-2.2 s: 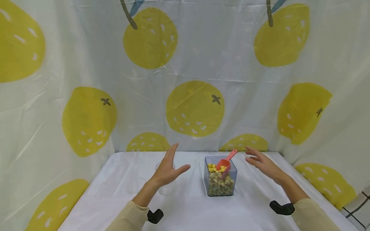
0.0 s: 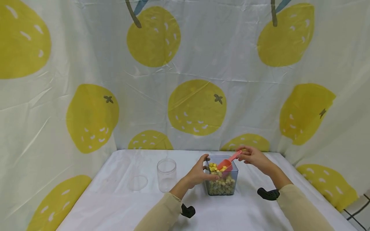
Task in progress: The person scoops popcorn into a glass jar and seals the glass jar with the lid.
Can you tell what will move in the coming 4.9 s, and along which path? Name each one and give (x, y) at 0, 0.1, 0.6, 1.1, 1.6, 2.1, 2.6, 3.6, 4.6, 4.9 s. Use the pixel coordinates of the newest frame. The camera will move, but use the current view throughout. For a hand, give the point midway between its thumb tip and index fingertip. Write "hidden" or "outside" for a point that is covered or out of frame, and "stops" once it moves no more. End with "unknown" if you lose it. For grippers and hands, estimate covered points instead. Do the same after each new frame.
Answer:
right hand: (241, 153) (242, 153) (238, 156) (237, 151) (239, 153) (240, 158) stops

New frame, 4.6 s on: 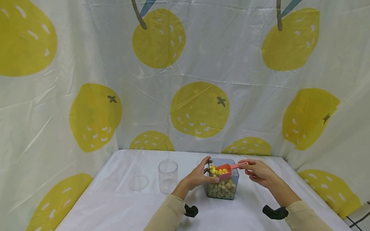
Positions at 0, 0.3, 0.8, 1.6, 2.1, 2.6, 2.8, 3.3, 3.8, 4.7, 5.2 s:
pink plastic scoop: (227, 169) (227, 168) (228, 168) (228, 167) (228, 167) (229, 164) (229, 162) (229, 159) (227, 155) (218, 150) (211, 148)
left hand: (219, 168) (219, 168) (219, 168) (219, 168) (219, 168) (219, 167) (219, 167) (217, 165) (215, 159) (204, 151) (195, 149)
right hand: (242, 164) (243, 165) (245, 164) (248, 164) (248, 164) (248, 161) (249, 159) (250, 155) (248, 151) (238, 146) (230, 144)

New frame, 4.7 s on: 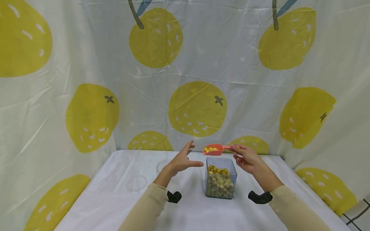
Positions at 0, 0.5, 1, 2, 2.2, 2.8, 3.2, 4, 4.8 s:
pink plastic scoop: (216, 150) (209, 148) (198, 149) (184, 152) (184, 152) (180, 154) (179, 156) (177, 157) (176, 158)
left hand: (202, 151) (193, 149) (179, 149) (168, 165) (170, 167) stops
right hand: (236, 146) (228, 143) (216, 143) (202, 146) (201, 146) (197, 147) (196, 148) (193, 150) (189, 148)

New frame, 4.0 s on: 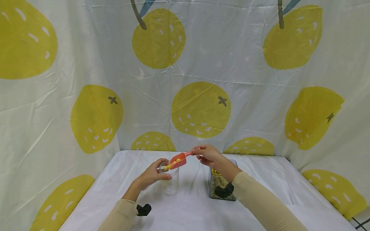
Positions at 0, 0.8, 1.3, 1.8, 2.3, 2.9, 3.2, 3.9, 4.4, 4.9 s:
pink plastic scoop: (180, 158) (179, 159) (178, 160) (178, 160) (179, 158) (182, 153) (186, 151) (197, 147) (204, 145) (214, 145)
right hand: (196, 151) (192, 149) (189, 149) (188, 149) (190, 147) (195, 143) (199, 140) (211, 137) (219, 135) (230, 136)

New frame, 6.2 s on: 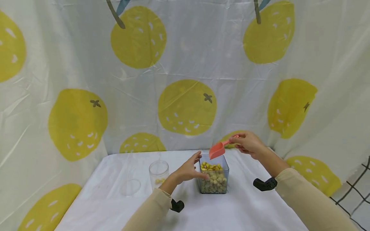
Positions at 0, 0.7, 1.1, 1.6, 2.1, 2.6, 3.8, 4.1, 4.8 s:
pink plastic scoop: (219, 149) (222, 155) (221, 158) (220, 160) (221, 160) (220, 163) stops
right hand: (234, 139) (228, 144) (222, 149) (220, 152) (222, 149) (218, 156) (226, 152) stops

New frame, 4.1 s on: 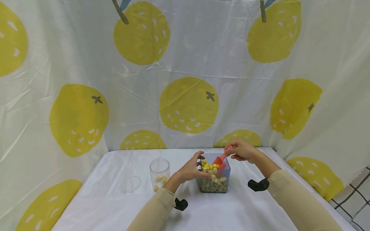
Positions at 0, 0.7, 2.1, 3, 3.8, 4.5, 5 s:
right hand: (229, 151) (230, 152) (232, 154) (234, 155) (236, 156) stops

